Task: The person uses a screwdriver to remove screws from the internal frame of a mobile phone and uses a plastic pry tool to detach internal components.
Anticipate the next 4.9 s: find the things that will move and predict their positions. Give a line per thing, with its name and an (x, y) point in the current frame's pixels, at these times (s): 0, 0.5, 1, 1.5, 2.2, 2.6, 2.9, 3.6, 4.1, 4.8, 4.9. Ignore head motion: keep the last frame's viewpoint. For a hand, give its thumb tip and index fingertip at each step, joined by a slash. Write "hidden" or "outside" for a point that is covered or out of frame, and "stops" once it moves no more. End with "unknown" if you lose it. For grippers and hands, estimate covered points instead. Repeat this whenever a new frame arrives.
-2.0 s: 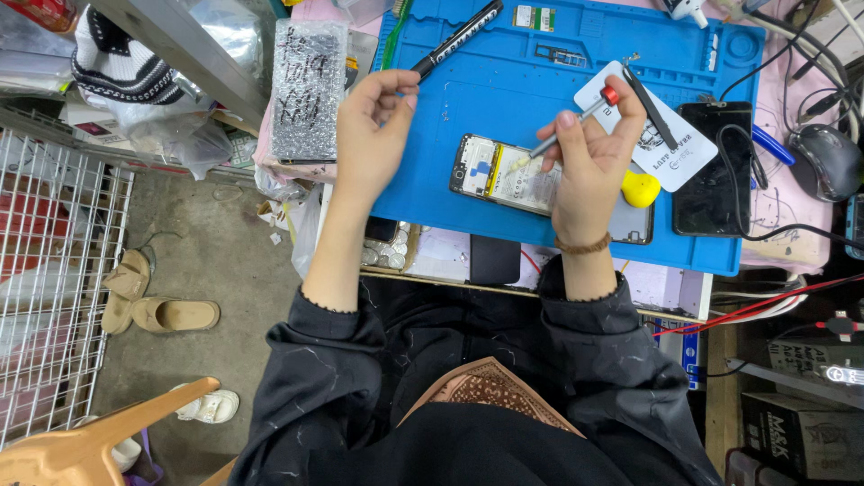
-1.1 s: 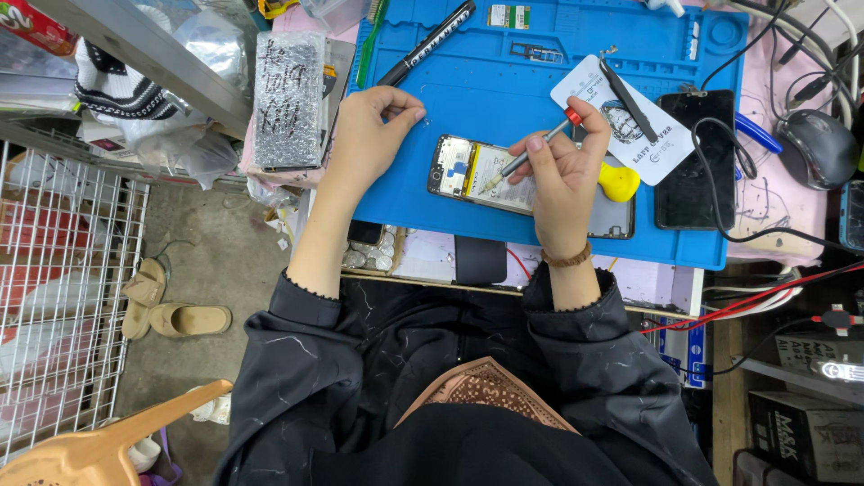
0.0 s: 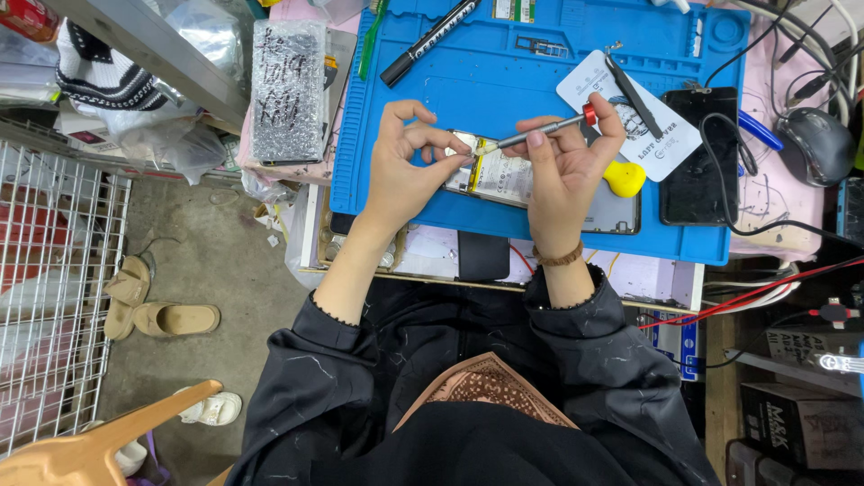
silver precision screwdriver with red cap: (543, 131) (543, 133) (542, 137) (541, 138) (541, 137) (547, 134) (532, 129) (511, 146) (471, 166) (481, 163) (473, 164)
left hand: (465, 157)/(428, 123) (469, 156)/(436, 127) (468, 151)/(426, 126) (466, 149)/(426, 129) (466, 147)/(426, 115) (456, 145)/(434, 113) (443, 167)/(446, 153) (460, 181)/(448, 154) (462, 175)/(448, 153) (472, 196)/(469, 173) (474, 188)/(473, 173)
right hand: (536, 134)/(590, 95) (538, 136)/(593, 106) (538, 140)/(596, 114) (535, 144)/(594, 117) (537, 140)/(594, 118) (542, 137)/(598, 111) (527, 133)/(578, 89) (502, 153)/(544, 107) (477, 186)/(472, 147) (467, 178)/(481, 140) (468, 177)/(471, 150)

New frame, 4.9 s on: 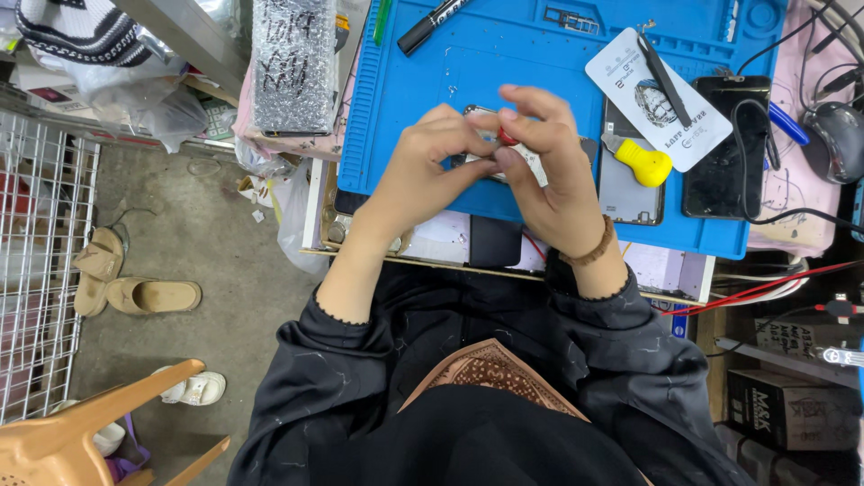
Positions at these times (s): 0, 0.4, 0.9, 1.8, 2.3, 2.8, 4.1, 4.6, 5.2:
silver precision screwdriver with red cap: (505, 140) (510, 132) (522, 142) (492, 151) (546, 140) (655, 137) (652, 138) (606, 125) (600, 127)
left hand: (498, 168)/(498, 151) (495, 165)/(499, 142) (473, 181)/(488, 137) (479, 178)/(489, 140) (474, 183)/(485, 102) (460, 178)/(468, 87) (450, 64)/(443, 68) (487, 93)/(495, 111) (492, 106)/(510, 116)
right hand: (494, 155)/(507, 125) (492, 146)/(512, 111) (502, 153)/(535, 108) (490, 161)/(495, 131) (533, 136)/(587, 109) (662, 132)/(696, 129) (662, 123)/(719, 114) (623, 119)/(684, 112) (618, 121)/(679, 120)

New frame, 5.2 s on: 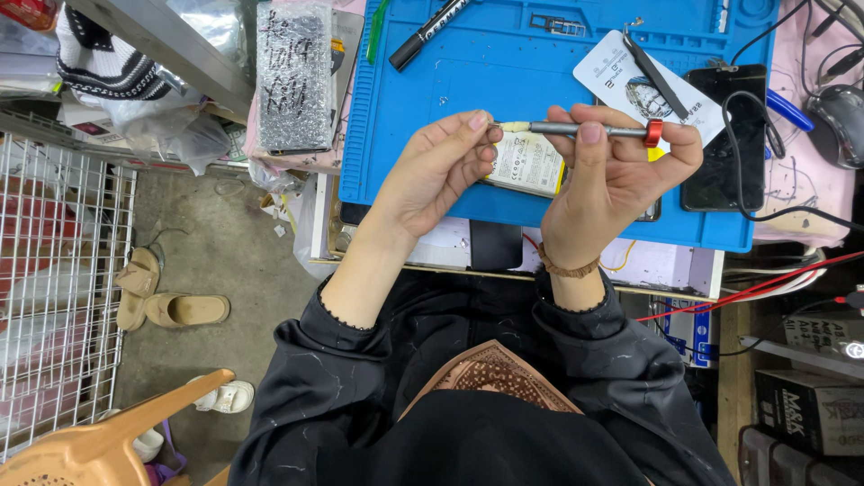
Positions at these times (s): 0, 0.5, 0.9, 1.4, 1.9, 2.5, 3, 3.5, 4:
silver precision screwdriver with red cap: (578, 130) (580, 132) (569, 142) (569, 125) (501, 108) (485, 116) (452, 115) (462, 110) (463, 116)
left hand: (475, 116)/(494, 124) (475, 118)/(493, 124) (472, 120)/(490, 122) (445, 112)/(474, 113) (431, 174)/(448, 165) (429, 175)/(444, 173) (430, 159)/(418, 131) (454, 159)/(449, 107) (462, 157)/(456, 130)
right hand: (595, 123)/(655, 118) (593, 129)/(661, 129) (571, 136)/(635, 148) (576, 121)/(648, 117) (494, 108)/(535, 81) (479, 120)/(513, 91) (436, 126)/(439, 91) (443, 116)/(461, 90) (445, 128)/(460, 102)

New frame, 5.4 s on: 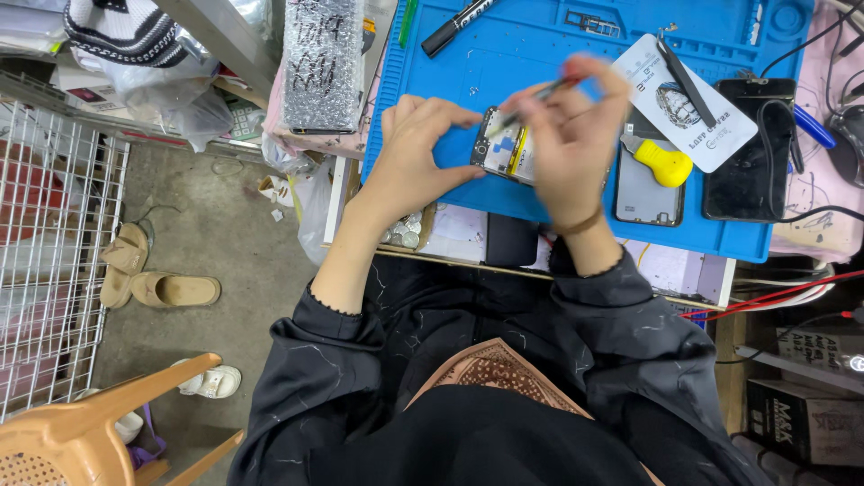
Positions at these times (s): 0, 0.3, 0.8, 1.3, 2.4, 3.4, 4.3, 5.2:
silver precision screwdriver with red cap: (540, 97) (626, 62) (568, 55) (553, 60) (546, 65) (535, 74) (697, 140) (689, 144)
left hand: (477, 179)/(476, 124) (504, 189)/(489, 58) (504, 181)/(486, 55) (462, 91)/(465, 54) (482, 93)/(482, 79) (472, 95)/(478, 81) (569, 181)/(582, 152) (587, 198)/(593, 173)
right hand: (524, 104)/(575, 67) (623, 51)/(706, 19) (562, 54)/(626, 26) (547, 52)/(606, 28) (545, 54)/(604, 30) (526, 73)/(577, 44) (699, 142)/(771, 114) (689, 141)/(755, 111)

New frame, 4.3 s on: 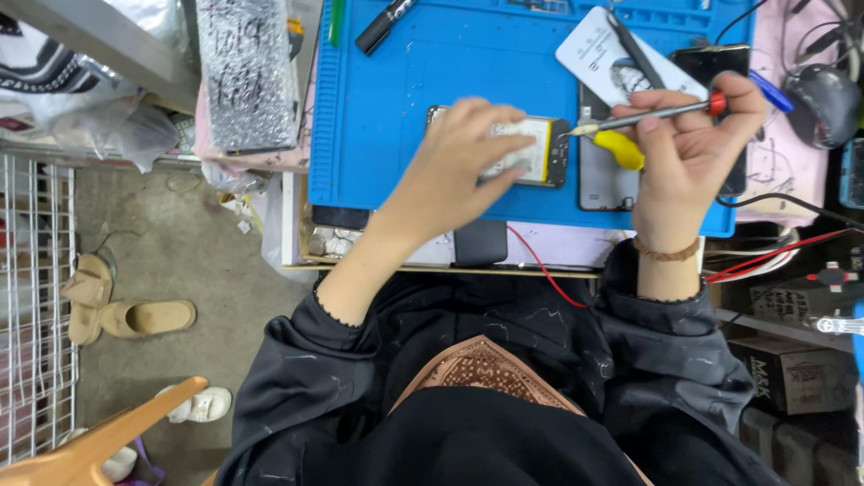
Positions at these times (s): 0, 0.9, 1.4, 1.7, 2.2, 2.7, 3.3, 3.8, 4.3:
silver precision screwdriver with red cap: (645, 117) (636, 123) (643, 123) (635, 124) (609, 113) (574, 107) (584, 115) (586, 108) (586, 101)
left hand: (517, 176)/(527, 145) (540, 190)/(543, 163) (540, 189)/(555, 140) (540, 190)/(550, 144) (540, 188)/(542, 140) (534, 185)/(531, 155) (471, 147)/(474, 135) (413, 107)/(410, 90) (416, 91)/(405, 89)
right hand: (647, 120)/(715, 84) (636, 121)/(698, 84) (635, 120)/(696, 95) (632, 121)/(692, 95) (605, 124)/(653, 64) (562, 116)/(585, 69) (564, 114)/(600, 70) (560, 105)/(598, 64) (562, 97)/(599, 52)

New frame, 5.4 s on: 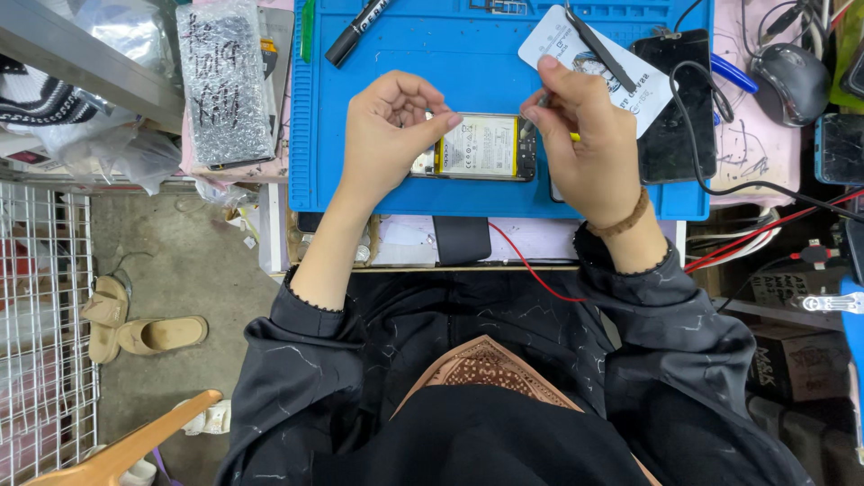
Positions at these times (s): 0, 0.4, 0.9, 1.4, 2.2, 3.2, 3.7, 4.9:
silver precision screwdriver with red cap: (543, 101) (552, 109) (550, 111) (579, 148) (548, 173) (606, 73) (589, 68) (634, 83)
left hand: (455, 117)/(439, 98) (463, 121)/(450, 91) (460, 135)/(464, 104) (463, 127)/(467, 98) (465, 129)/(456, 106) (531, 182)/(522, 138) (532, 180)/(524, 134) (517, 191)/(517, 111)
right hand: (535, 111)/(548, 71) (536, 97)/(575, 59) (544, 112)/(576, 68) (576, 144)/(651, 138) (535, 172)/(599, 178) (603, 68)/(660, 27) (583, 66)/(627, 21) (638, 67)/(703, 35)

